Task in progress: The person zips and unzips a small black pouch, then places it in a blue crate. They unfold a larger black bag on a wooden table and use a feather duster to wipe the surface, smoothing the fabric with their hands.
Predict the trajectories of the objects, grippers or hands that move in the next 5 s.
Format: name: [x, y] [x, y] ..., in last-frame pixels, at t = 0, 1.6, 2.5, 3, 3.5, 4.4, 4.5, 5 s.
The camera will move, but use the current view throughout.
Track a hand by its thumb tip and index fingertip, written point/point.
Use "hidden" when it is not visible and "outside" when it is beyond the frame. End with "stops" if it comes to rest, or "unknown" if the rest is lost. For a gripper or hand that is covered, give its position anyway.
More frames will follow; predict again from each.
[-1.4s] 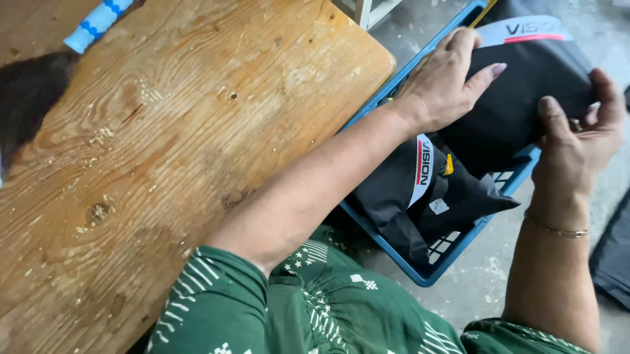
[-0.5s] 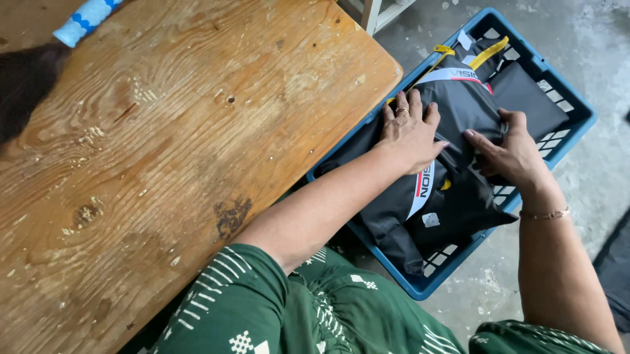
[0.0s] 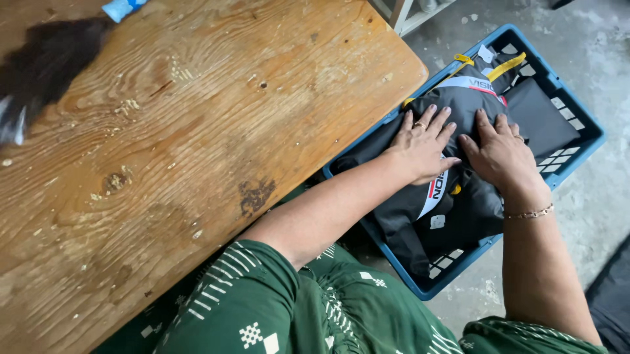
left hand: [458, 159]/[453, 122] outside outside outside outside outside outside outside

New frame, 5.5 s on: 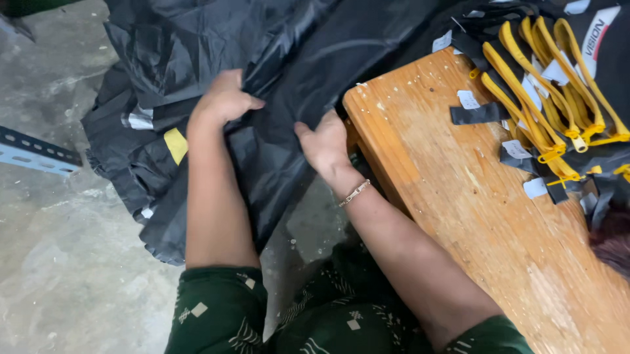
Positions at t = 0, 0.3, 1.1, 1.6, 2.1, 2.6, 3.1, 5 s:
large folded black fabric bag: [300, 84] [293, 73] [426, 100] [441, 96] [495, 119] [538, 163] [623, 214] outside
left hand: [267, 103]/[260, 89] [243, 81]/[235, 63] [333, 111]/[330, 107] [348, 119]/[335, 95] [439, 237]/[449, 163] [444, 241]/[479, 213] [494, 284]/[532, 264] outside
right hand: [298, 118]/[314, 111] [292, 109]/[303, 91] [437, 137]/[411, 155] [443, 123]/[450, 122] [472, 169]/[481, 165] [579, 195]/[546, 186] [616, 271]/[627, 258] unknown

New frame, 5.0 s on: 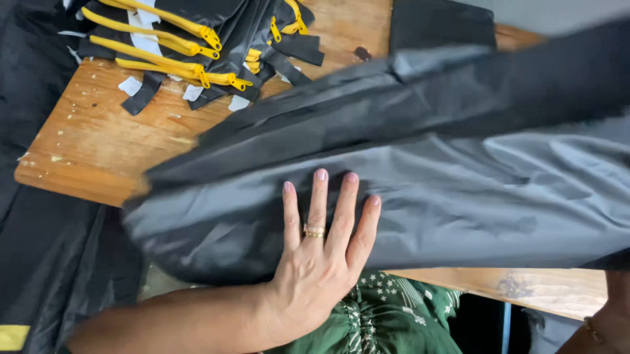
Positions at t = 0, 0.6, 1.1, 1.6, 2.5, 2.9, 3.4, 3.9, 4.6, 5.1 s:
large folded black fabric bag: [413, 172] [439, 157] [440, 162] [429, 158] stops
brown feather duster with blue handle: [417, 97] [417, 97] [417, 97] [417, 97] [417, 97] [543, 101] [513, 99] [523, 94] [531, 40] [459, 119]
black pouch with open yellow zipper: [443, 25] [443, 25] [443, 25] [443, 25] [334, 26] [290, 26] [312, 27] [299, 1] [175, 0] [175, 0]
left hand: [362, 230]/[371, 198] [342, 166]/[347, 171] [416, 204]/[422, 147] [448, 202]/[433, 150] [442, 204]/[440, 147] [412, 125]/[395, 98] [349, 106]/[349, 81] [374, 40]/outside [282, 8]/[267, 10] [428, 115]/[433, 111]

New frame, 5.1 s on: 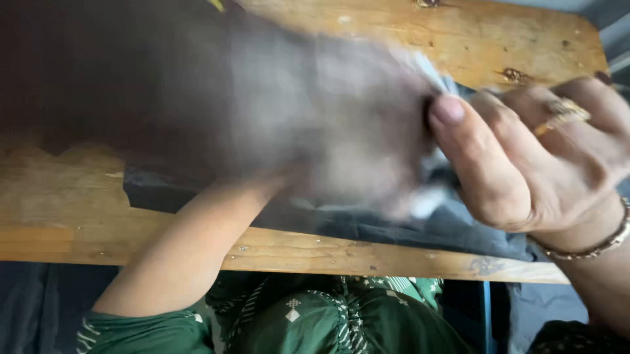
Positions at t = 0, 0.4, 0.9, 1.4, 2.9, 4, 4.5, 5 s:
large folded black fabric bag: [384, 211] [384, 211] [406, 162] [396, 155] [391, 157] [385, 159] [404, 161] [404, 161]
brown feather duster with blue handle: [384, 133] [361, 173] [480, 114] [451, 115] [401, 150] [465, 136] [441, 162] [370, 177]
left hand: [370, 113]/[375, 108] [291, 99]/[270, 81] [321, 106]/[305, 94] [309, 130]/[312, 108] [361, 178]/[343, 125] [408, 234]/[412, 223] [382, 174]/[370, 120] [377, 181]/[362, 149]
right hand: [454, 109]/[458, 78] [415, 188]/[379, 159] [502, 145]/[492, 119] [452, 119]/[469, 111] [464, 248]/[450, 202] [502, 239]/[504, 193] [493, 270]/[479, 218] [468, 272]/[434, 215]

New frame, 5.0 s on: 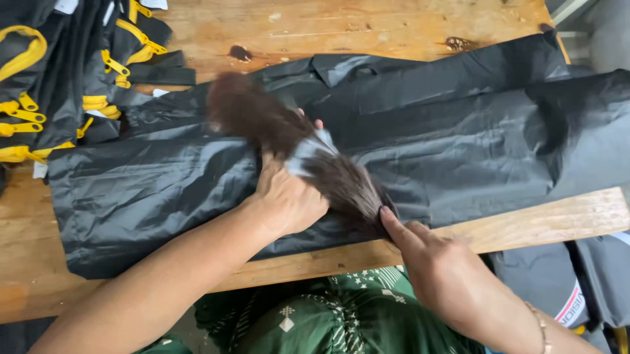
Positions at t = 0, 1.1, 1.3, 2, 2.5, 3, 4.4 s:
large folded black fabric bag: [349, 152] [335, 195] [334, 205] [330, 192] [315, 163] [315, 165] [334, 175]
brown feather duster with blue handle: [333, 175] [433, 34] [376, 44] [327, 46] [394, 12] [414, 36] [439, 124]
left hand: [336, 179]/[318, 149] [343, 297]/[351, 291] [351, 321]/[356, 295] [343, 302]/[352, 272] [341, 258]/[351, 231] [339, 257]/[342, 229] [304, 111]/[292, 80]
right hand: [440, 256]/[396, 204] [519, 67]/[555, 37] [457, 89]/[468, 84] [367, 88]/[381, 83] [379, 45]/[412, 49] [442, 99]/[451, 132] [452, 195]/[444, 152]

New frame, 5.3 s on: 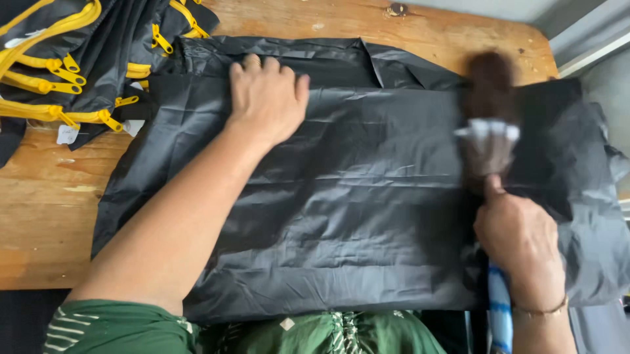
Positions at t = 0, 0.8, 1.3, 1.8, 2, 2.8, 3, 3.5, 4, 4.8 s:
large folded black fabric bag: [349, 182] [365, 180] [366, 180] [362, 183] [363, 183] [373, 193] [375, 189] [346, 157] [340, 158] [340, 158]
brown feather duster with blue handle: [488, 152] [343, 194] [344, 184] [381, 165] [408, 159] [365, 194] [452, 168] [405, 188] [406, 157] [323, 177]
left hand: [309, 80]/[285, 84] [268, 84]/[277, 67] [276, 88]/[275, 82] [286, 92]/[279, 67] [299, 88]/[266, 41] [288, 107]/[272, 88] [293, 110]/[271, 90] [285, 62]/[296, 10] [343, 192]/[312, 140] [321, 227]/[272, 196]
right hand: [483, 213]/[480, 181] [394, 258]/[375, 216] [390, 248]/[374, 206] [414, 236]/[408, 191] [427, 232]/[424, 187] [412, 259]/[398, 215] [452, 236]/[454, 196] [435, 258]/[429, 216] [431, 222]/[416, 184] [380, 232]/[356, 196]

